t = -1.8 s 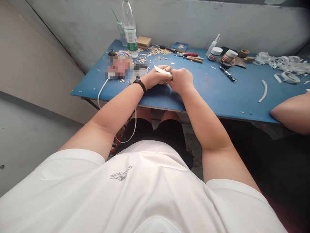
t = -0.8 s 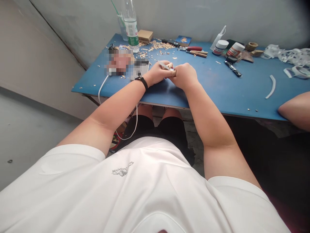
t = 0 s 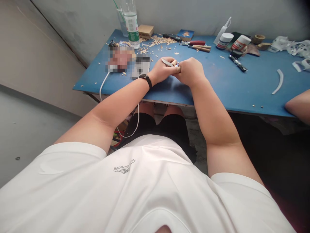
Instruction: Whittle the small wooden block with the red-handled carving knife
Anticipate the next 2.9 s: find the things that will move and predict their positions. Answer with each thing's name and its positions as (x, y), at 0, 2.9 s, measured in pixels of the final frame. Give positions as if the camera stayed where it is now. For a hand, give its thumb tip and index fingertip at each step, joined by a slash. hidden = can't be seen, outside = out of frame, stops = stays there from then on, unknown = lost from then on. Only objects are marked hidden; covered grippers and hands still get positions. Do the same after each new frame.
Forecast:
right hand: (172, 73)/(177, 75) (164, 67)/(172, 72)

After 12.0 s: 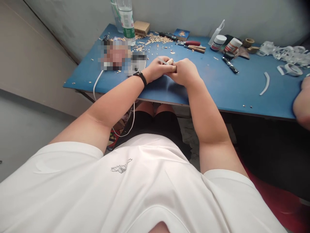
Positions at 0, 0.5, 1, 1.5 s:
left hand: (176, 68)/(166, 68) (183, 68)/(165, 66) (177, 72)/(166, 70) (180, 69)/(166, 65)

